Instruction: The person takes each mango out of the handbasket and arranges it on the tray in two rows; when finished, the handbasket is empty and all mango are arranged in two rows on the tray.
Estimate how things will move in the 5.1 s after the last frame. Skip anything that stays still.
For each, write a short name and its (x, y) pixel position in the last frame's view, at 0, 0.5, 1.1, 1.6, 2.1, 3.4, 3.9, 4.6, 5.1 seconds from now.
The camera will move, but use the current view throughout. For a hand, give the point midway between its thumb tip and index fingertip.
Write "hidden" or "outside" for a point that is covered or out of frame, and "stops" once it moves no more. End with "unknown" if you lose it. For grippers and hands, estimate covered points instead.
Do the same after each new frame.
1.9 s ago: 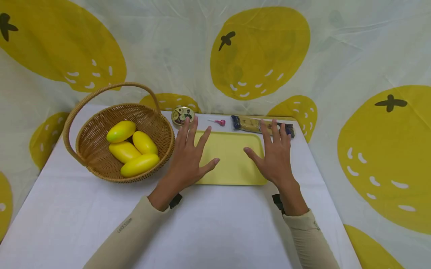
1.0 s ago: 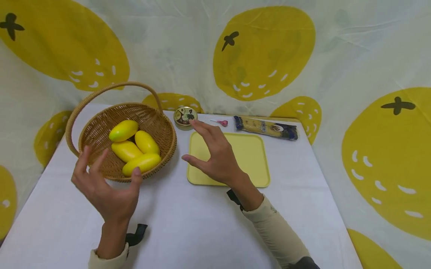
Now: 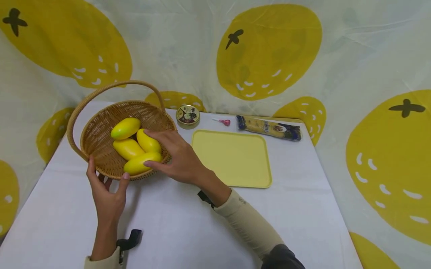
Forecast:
yellow mango: (142, 164) (144, 166) (142, 167) (141, 167) (140, 153) (200, 130) (205, 134) stops
right hand: (148, 149) (145, 160) (145, 166) (144, 166) (146, 152) (205, 130) (210, 133) stops

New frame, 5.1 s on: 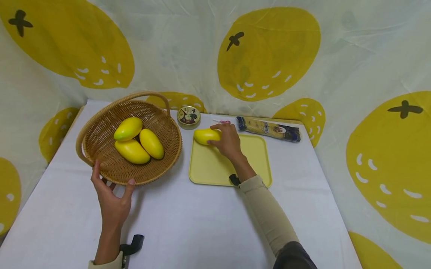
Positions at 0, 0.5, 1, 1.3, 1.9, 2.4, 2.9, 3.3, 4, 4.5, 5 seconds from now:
yellow mango: (152, 143) (152, 143) (152, 143) (152, 143) (150, 144) (149, 144) (147, 143) (151, 140) (168, 136) (187, 129) (213, 131)
right hand: (213, 135) (196, 126) (165, 129) (150, 137) (145, 140) (145, 142) (145, 139) (149, 136) (168, 132) (189, 126) (217, 127)

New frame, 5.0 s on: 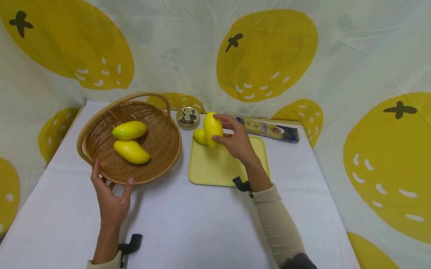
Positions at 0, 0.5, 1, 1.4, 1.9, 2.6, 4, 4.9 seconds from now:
yellow mango: (213, 130) (233, 136) (241, 139) (241, 140) (240, 142) (241, 138) stops
right hand: (216, 127) (237, 132) (244, 136) (244, 139) (243, 138) (244, 138) (202, 127) (148, 134)

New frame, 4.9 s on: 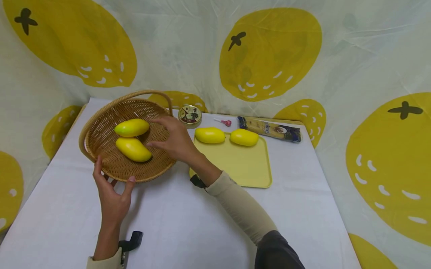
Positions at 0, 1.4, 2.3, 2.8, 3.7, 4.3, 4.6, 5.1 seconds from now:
yellow mango with green tip: (132, 128) (128, 133) (132, 142) (133, 141) (132, 142) (148, 143) (165, 141) (191, 143)
right hand: (150, 132) (131, 131) (133, 139) (133, 140) (134, 142) (150, 143) (165, 141) (193, 144)

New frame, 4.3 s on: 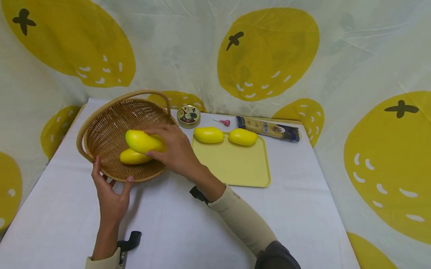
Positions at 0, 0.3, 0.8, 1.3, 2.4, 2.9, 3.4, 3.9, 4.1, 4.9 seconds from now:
yellow mango with green tip: (145, 143) (162, 141) (189, 142) (206, 151) (205, 157) stops
right hand: (149, 142) (163, 141) (191, 144) (208, 152) (206, 157) (204, 156) (186, 145) (158, 146) (147, 147) (134, 152)

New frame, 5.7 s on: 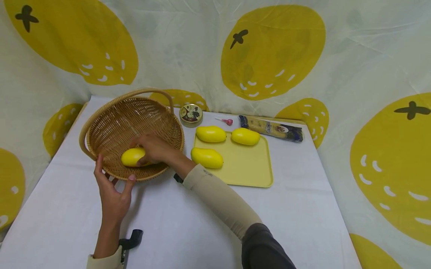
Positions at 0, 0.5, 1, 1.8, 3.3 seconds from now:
yellow mango: (139, 156) (134, 150) (142, 144) (176, 140) (242, 152)
left hand: (121, 165) (121, 166) (121, 166) (121, 166) (115, 158)
right hand: (136, 156) (133, 149) (141, 144) (176, 138) (244, 151)

